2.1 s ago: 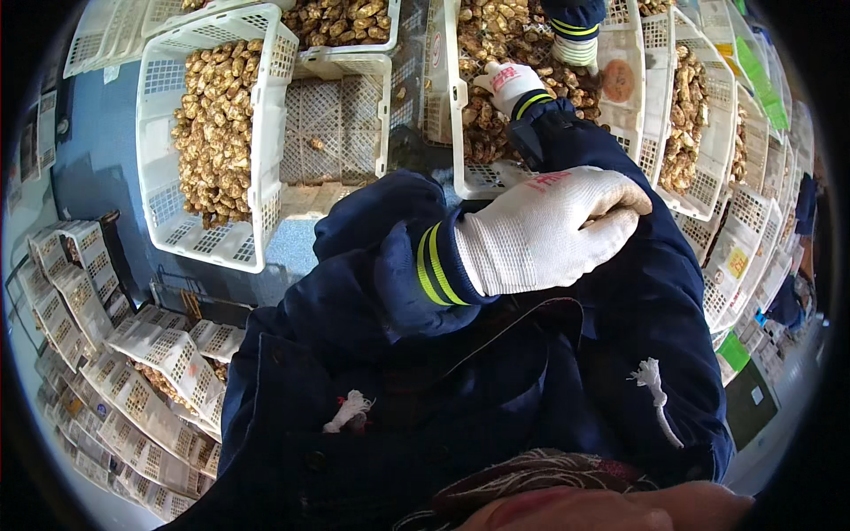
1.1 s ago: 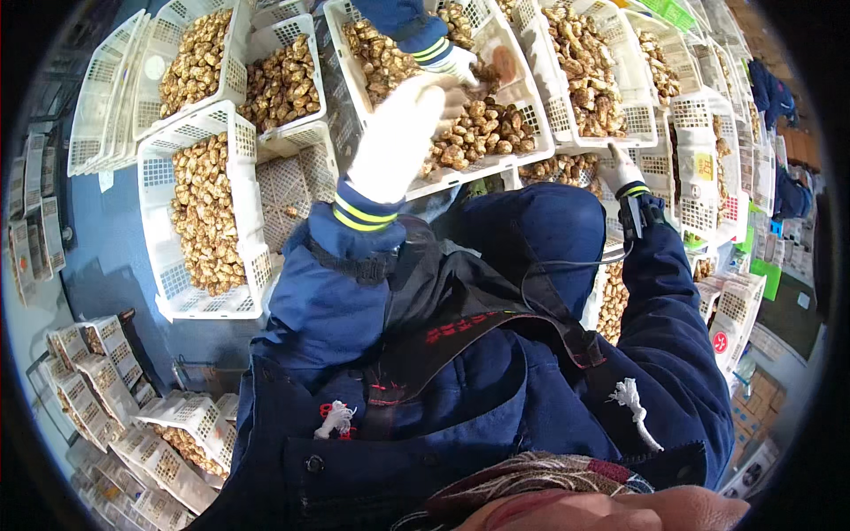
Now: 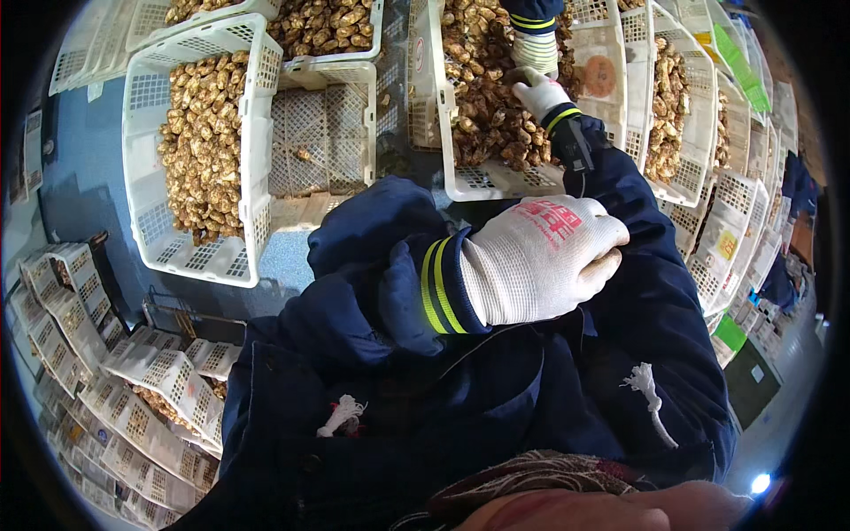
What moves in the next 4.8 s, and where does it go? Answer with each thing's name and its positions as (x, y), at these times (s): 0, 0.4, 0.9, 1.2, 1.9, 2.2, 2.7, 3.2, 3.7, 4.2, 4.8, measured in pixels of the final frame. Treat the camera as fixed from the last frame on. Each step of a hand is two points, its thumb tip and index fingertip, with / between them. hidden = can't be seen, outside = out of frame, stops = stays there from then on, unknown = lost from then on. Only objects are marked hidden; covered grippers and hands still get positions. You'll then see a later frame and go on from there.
small brown tuber: hidden hidden hidden hidden hidden (586, 105) (625, 144) hidden hidden hidden hidden
left hand: (611, 260)/(617, 234) (612, 243)/(616, 218) (585, 226)/(602, 211) (592, 231)/(605, 212) (608, 255)/(615, 228) (622, 268)/(629, 244) (621, 275)/(627, 253) (622, 258)/(628, 236) (615, 255)/(622, 227) (617, 255)/(625, 230) (618, 261)/(627, 233)
right hand: (514, 81)/(515, 72) (482, 83)/(486, 64) (478, 90)/(474, 83) (472, 91)/(469, 93) (488, 80)/(493, 60) (586, 99)/(583, 96) (624, 152)/(628, 135) (517, 95)/(512, 85) (460, 86)/(462, 71) (464, 91)/(477, 74) (468, 85)/(471, 60)

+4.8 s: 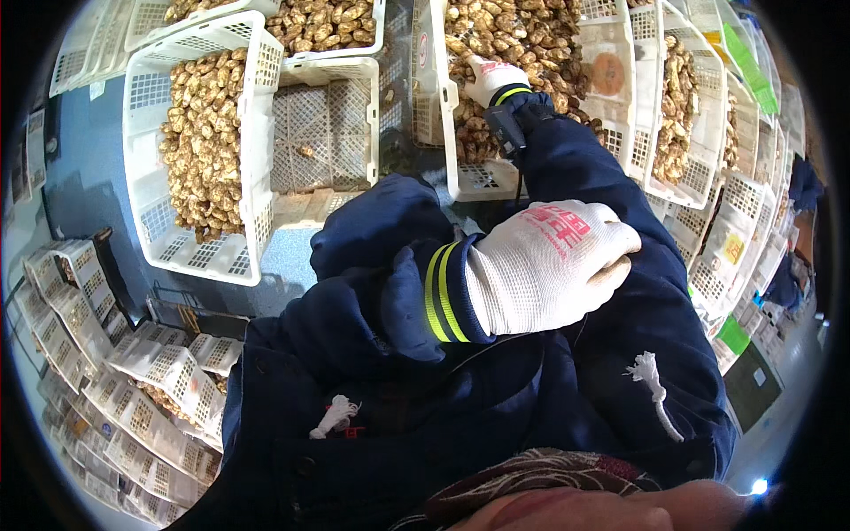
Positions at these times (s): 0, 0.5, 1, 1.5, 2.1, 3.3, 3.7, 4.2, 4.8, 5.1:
left hand: (620, 268)/(629, 239) (621, 291)/(634, 269) (624, 277)/(633, 251) (614, 261)/(625, 233) (622, 272)/(633, 245) (608, 267)/(614, 243) (602, 270)/(610, 242) (617, 290)/(629, 262) (620, 283)/(625, 256) (612, 269)/(620, 243)
right hand: (469, 82)/(472, 56) (643, 195)/(650, 177) (487, 71)/(486, 42) (471, 67)/(474, 44) (468, 85)/(466, 62) (486, 61)/(490, 47) (526, 35)/(538, 18) (570, 71)/(576, 57) (535, 72)/(540, 52) (499, 57)/(505, 40)

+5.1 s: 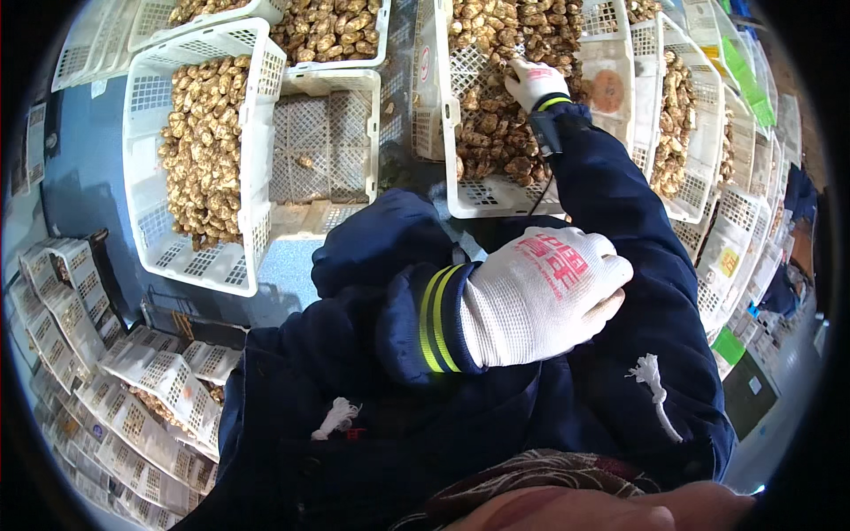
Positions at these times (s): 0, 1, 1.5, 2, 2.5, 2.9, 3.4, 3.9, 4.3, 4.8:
left hand: (613, 293)/(621, 269) (620, 328)/(631, 301) (618, 315)/(625, 289) (611, 309)/(617, 285) (611, 305)/(615, 278) (616, 320)/(624, 293) (617, 332)/(627, 307) (625, 332)/(615, 310) (616, 331)/(619, 307) (618, 331)/(623, 305)
right hand: (507, 75)/(514, 58) (635, 183)/(640, 174) (529, 86)/(524, 62) (524, 77)/(526, 53) (490, 60)/(491, 36) (557, 78)/(557, 54) (556, 157)/(543, 128) (528, 117)/(526, 91) (533, 123)/(534, 99) (506, 122)/(508, 100)

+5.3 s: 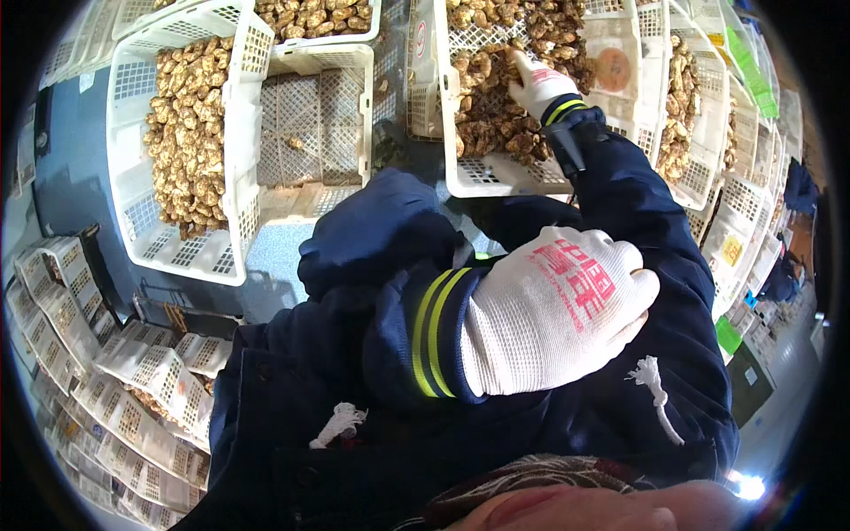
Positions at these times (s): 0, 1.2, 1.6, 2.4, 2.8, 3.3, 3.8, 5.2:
small brown tuber: hidden (472, 56) (625, 135) hidden hidden hidden hidden hidden
left hand: (638, 319)/(634, 293) (640, 347)/(631, 325) (642, 364)/(637, 340) (647, 335)/(639, 313) (643, 345)/(636, 321) (636, 353)/(634, 322) (639, 362)/(637, 334) (568, 109)/(574, 77)
right hand: (515, 82)/(519, 53) (474, 67)/(481, 48) (621, 144)/(625, 123) (475, 94)/(476, 75) (459, 117)/(460, 95) (489, 98)/(484, 77) (548, 97)/(549, 78) (625, 119)/(590, 100)

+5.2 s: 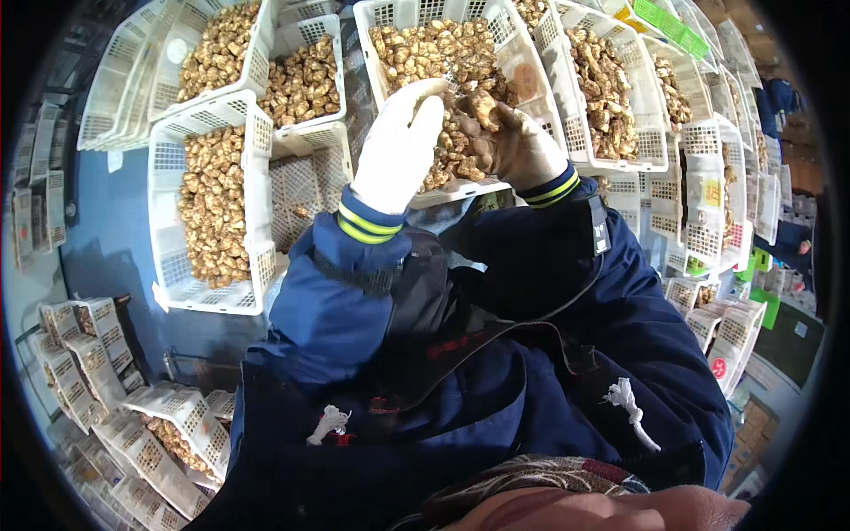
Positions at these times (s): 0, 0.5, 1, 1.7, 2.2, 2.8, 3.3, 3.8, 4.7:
white plastic crate of tubers: (454, 93) (454, 93) (454, 93) (454, 93) (454, 93) (454, 93) (454, 93) (454, 93) (467, 82)
knobbly brown tuber: (483, 109) (445, 108) (375, 136) (394, 117) (395, 111) hidden hidden hidden hidden
left hand: (435, 102)/(440, 84) (447, 112)/(449, 87) (369, 139)/(366, 112) (379, 127)/(377, 103) (397, 149)/(397, 117) (441, 122)/(441, 103) (437, 80)/(438, 55) (401, 62)/(422, 47) (391, 142)/(384, 127)
right hand: (507, 99)/(474, 99) (468, 106)/(445, 99) (420, 132)/(402, 101) (432, 109)/(411, 76) (407, 119)/(396, 86) (616, 241)/(617, 228) (615, 169)/(618, 145) (510, 159)/(493, 119) (570, 104)/(573, 93)

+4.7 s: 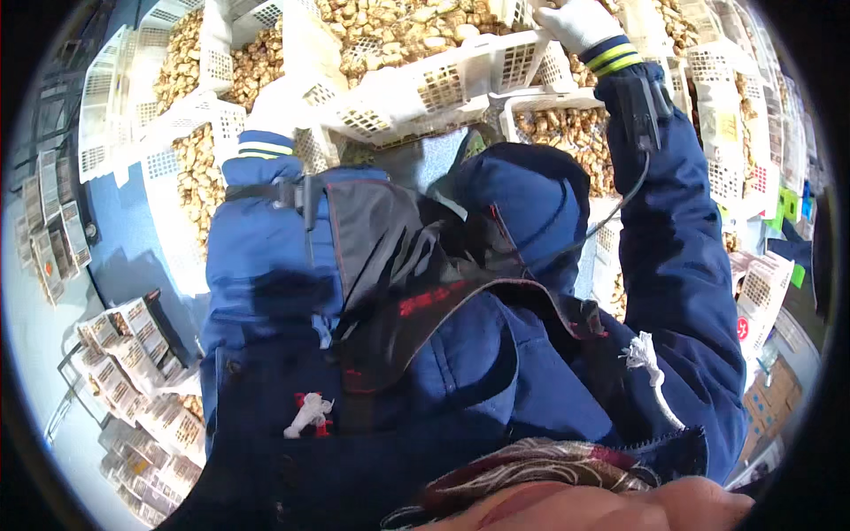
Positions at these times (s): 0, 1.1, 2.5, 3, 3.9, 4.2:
white plastic crate of tubers: (409, 33) (410, 51) (407, 42) stops
large pale tuber: hidden hidden (392, 55) (459, 87) (512, 108) (589, 127)
left hand: (344, 112)/(337, 99) (360, 129)/(363, 120) (380, 73)/(380, 33) (443, 96)/(426, 64) (491, 93)/(499, 58) (577, 133)/(591, 79)
right hand: (534, 31)/(536, 18) (543, 95)/(549, 80) (411, 73)/(416, 42) (458, 105)/(467, 60) (527, 141)/(525, 110) (607, 159)/(596, 130)

